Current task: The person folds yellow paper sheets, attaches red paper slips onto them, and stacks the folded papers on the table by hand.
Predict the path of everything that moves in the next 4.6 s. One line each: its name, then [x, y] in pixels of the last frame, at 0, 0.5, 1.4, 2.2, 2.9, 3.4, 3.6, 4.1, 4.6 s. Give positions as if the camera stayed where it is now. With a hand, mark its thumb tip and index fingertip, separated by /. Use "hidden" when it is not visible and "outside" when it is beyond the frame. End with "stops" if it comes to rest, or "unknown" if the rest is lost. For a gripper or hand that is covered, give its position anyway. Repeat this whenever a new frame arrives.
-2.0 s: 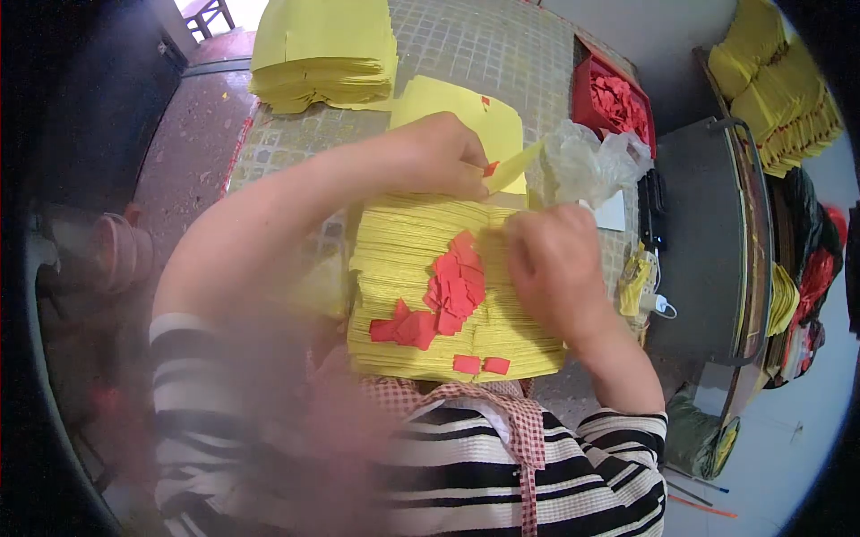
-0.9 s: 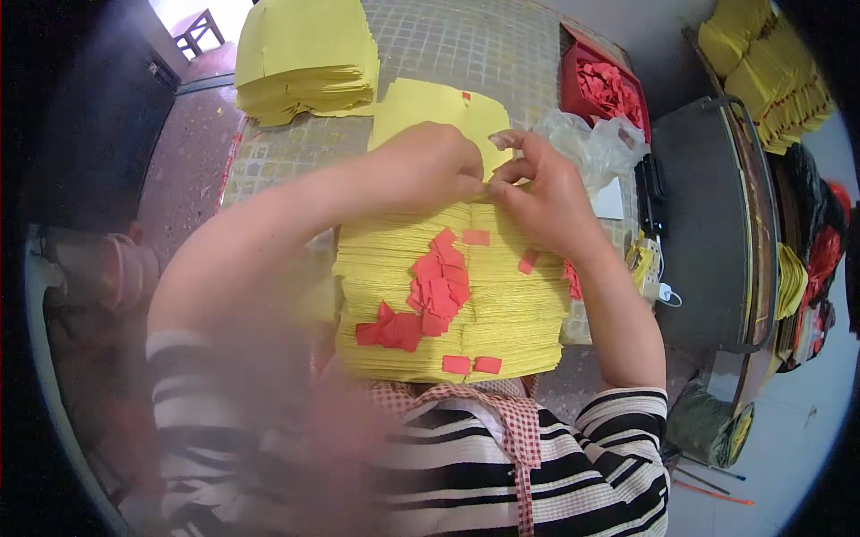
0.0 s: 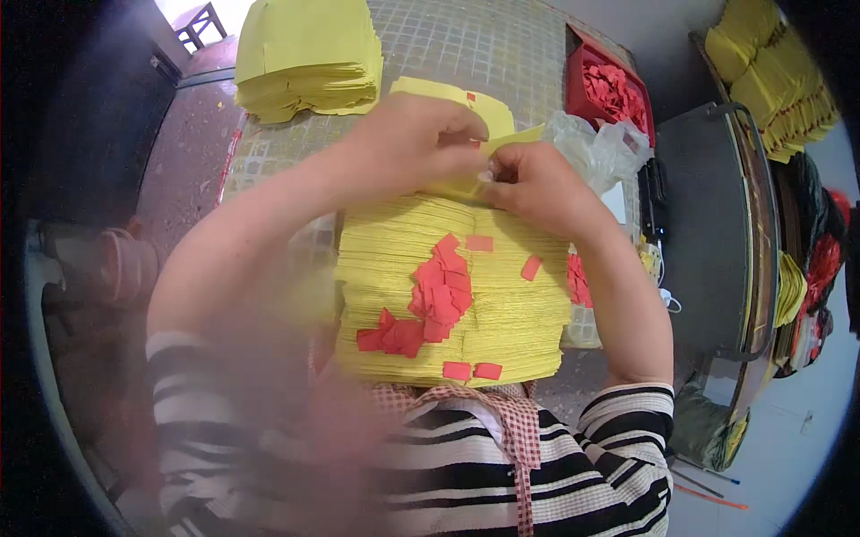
yellow paper sheet: [500, 145] [450, 120] [450, 120] [450, 120] [450, 120] hidden hidden hidden hidden
yellow paper sheet: hidden [480, 194] [502, 178] [492, 190] [488, 193] [475, 159] [477, 129] stops
yellow paper sheet: hidden hidden hidden hidden hidden hidden hidden [477, 187] [502, 197]
red paper slip: [478, 243] [478, 243] hidden [477, 176] [474, 136] [472, 110] [471, 100] stops
left hand: [471, 151]/[477, 128] [473, 181]/[457, 169] [467, 183]/[457, 178] [469, 190]/[457, 180] [478, 189]/[476, 179] [471, 137]/[480, 107] [464, 174]/[457, 155] [481, 159]/[457, 159] [472, 191]/[463, 184]
right hand: [485, 191]/[490, 183] [500, 189]/[500, 156] [522, 251]/[511, 221] [511, 172]/[513, 138] [508, 179]/[510, 150] [487, 203]/[494, 201] [491, 182]/[500, 177] [504, 191]/[505, 163] [534, 210]/[534, 182]

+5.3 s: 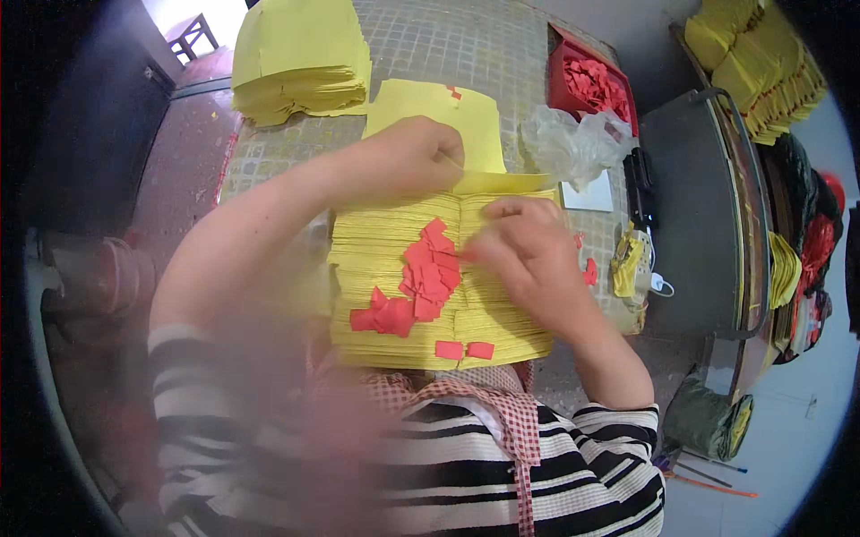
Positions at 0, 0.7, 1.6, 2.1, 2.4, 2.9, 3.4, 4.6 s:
yellow paper sheet: [497, 183] [453, 169] [473, 177] [470, 151] [460, 153] [449, 102] stops
red paper slip: [493, 202] [470, 160] hidden hidden hidden [455, 95] stops
left hand: [452, 178]/[444, 172] [456, 159]/[452, 152] [461, 175]/[456, 171] [461, 140]/[465, 123] [455, 156]/[455, 139] [441, 183]/[429, 177] [454, 170]/[444, 160] [453, 159]/[450, 155]
right hand: [483, 255]/[487, 229] [482, 175]/[476, 159] [494, 175]/[495, 146] [467, 217]/[477, 206] [473, 171]/[482, 169] [479, 194]/[484, 194] [489, 174]/[485, 148] [476, 179]/[469, 159]

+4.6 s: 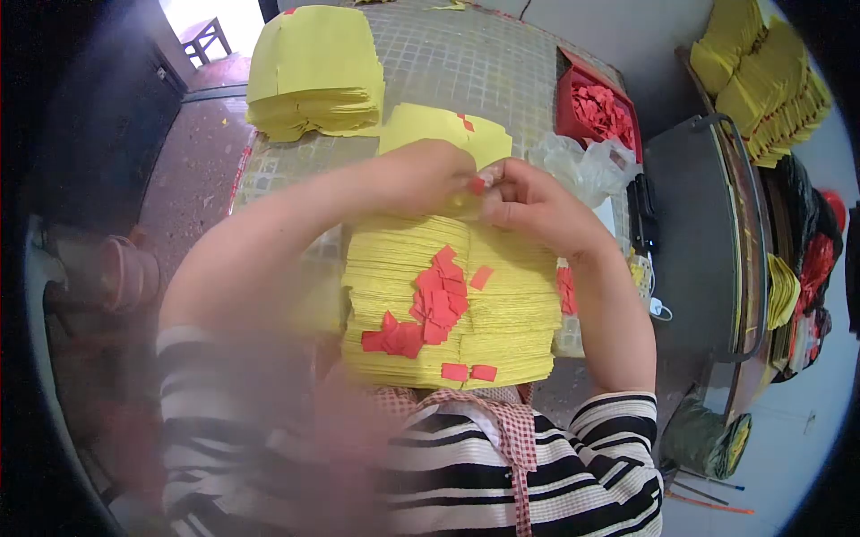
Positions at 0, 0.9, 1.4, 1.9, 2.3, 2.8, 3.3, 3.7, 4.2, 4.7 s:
yellow paper sheet: [464, 204] [478, 217] [472, 216] [478, 216] [471, 186] [463, 163] stops
yellow paper sheet: hidden hidden hidden hidden hidden hidden hidden [466, 194] [469, 209] [497, 215]
red paper slip: [477, 185] [477, 199] [476, 206] [475, 182] [475, 164] stops
left hand: [464, 189]/[460, 184] [470, 208]/[469, 200] [468, 204]/[470, 192] [473, 211]/[469, 201] [471, 150]/[473, 136] [449, 193]/[436, 188] [457, 209]/[442, 210] [446, 185]/[431, 185] [462, 189]/[452, 183] [465, 204]/[458, 202]
right hand: [486, 211]/[480, 190] [497, 205]/[502, 171] [495, 211]/[502, 173] [494, 209]/[502, 175] [477, 232]/[484, 217] [487, 204]/[492, 182] [481, 223]/[491, 228] [498, 200]/[498, 166] [499, 208]/[496, 167] [513, 270]/[505, 245]

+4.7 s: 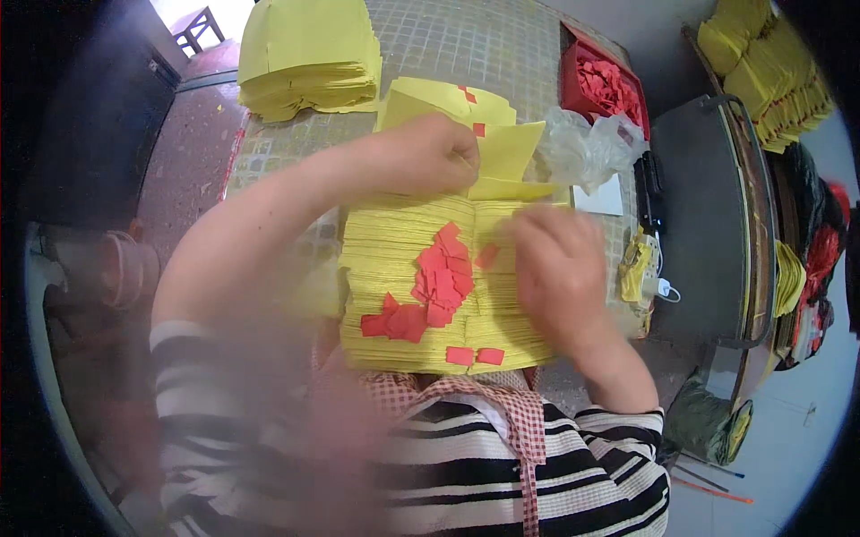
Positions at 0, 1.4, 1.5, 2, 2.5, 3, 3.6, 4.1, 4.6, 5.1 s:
yellow paper sheet: [503, 189] [491, 179] [491, 181] [470, 174] [467, 119] stops
yellow paper sheet: hidden hidden hidden hidden hidden [477, 186] [499, 190] [486, 176] [486, 184] [492, 182]
red paper slip: [486, 255] [484, 174] [485, 173] [473, 138] [462, 106] stops
red paper slip: hidden hidden hidden hidden hidden hidden hidden [513, 162] [478, 170] [473, 156]
left hand: [469, 177]/[460, 176] [475, 172]/[472, 167] [475, 173]/[473, 167] [478, 155]/[482, 136] [460, 160]/[457, 142] [473, 177]/[461, 172] [465, 180]/[456, 176] [475, 168]/[469, 163] [472, 186]/[462, 173] [476, 182]/[471, 178]
right hand: [521, 247]/[512, 220] [506, 177]/[506, 149] [505, 179]/[506, 151] [498, 185]/[500, 157] [485, 176]/[492, 165] [495, 181]/[495, 154] [519, 258]/[495, 225] [517, 199]/[513, 171] [509, 168]/[510, 137] [506, 183]/[508, 153]

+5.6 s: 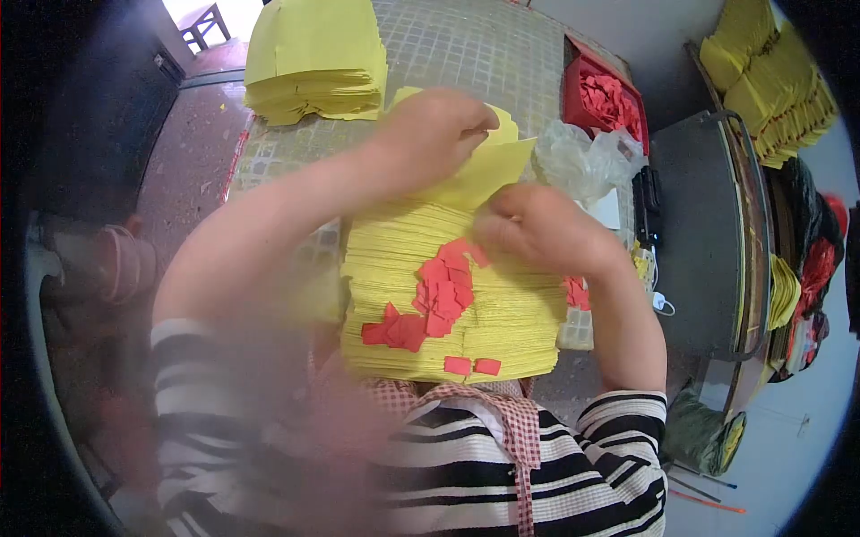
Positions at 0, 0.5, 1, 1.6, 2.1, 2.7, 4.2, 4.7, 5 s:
yellow paper sheet: hidden hidden [486, 201] [504, 191] [502, 188] [471, 201] [481, 140] stops
yellow paper sheet: hidden hidden hidden hidden hidden hidden hidden [489, 200] [513, 206]
red paper slip: hidden hidden hidden [519, 207] [526, 210] [481, 181] [461, 121] stops
red paper slip: hidden hidden hidden [524, 223] [509, 241] [492, 262] stops
left hand: [483, 142]/[485, 120] [462, 173]/[448, 168] [472, 196]/[462, 191] [471, 193]/[468, 187] [475, 190]/[470, 182] [466, 195]/[466, 180] [454, 184]/[448, 170] [470, 193]/[462, 190] [464, 198]/[456, 194]
right hand: [485, 224]/[493, 217] [501, 196]/[504, 170] [522, 239]/[508, 209] [517, 256]/[522, 222] [510, 250]/[527, 213] [494, 197]/[490, 177] [493, 189]/[500, 176] [510, 201]/[509, 177] [540, 290]/[526, 260]

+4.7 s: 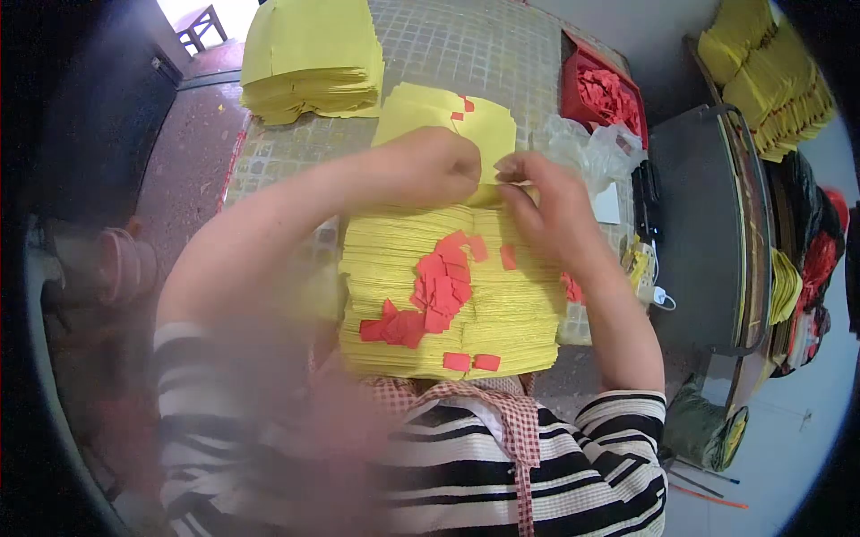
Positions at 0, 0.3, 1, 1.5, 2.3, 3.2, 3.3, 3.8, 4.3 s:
yellow paper sheet: [485, 195] [509, 200] [494, 182] [484, 186] [469, 182] [471, 139] stops
red paper slip: hidden hidden [519, 171] hidden hidden [464, 116] stops
left hand: [467, 188]/[459, 186] [461, 193]/[453, 189] [468, 178]/[463, 170] [465, 189]/[460, 174] [474, 162]/[482, 146] [460, 212]/[452, 186] [457, 213]/[452, 180] [461, 186]/[443, 178] [449, 167]/[439, 165]
right hand: [507, 196]/[506, 171] [538, 284]/[524, 254] [518, 196]/[524, 171] [497, 179]/[499, 151] [494, 201]/[497, 169] [494, 209]/[487, 190] [497, 183]/[491, 163] [499, 183]/[500, 153] [497, 196]/[493, 160]

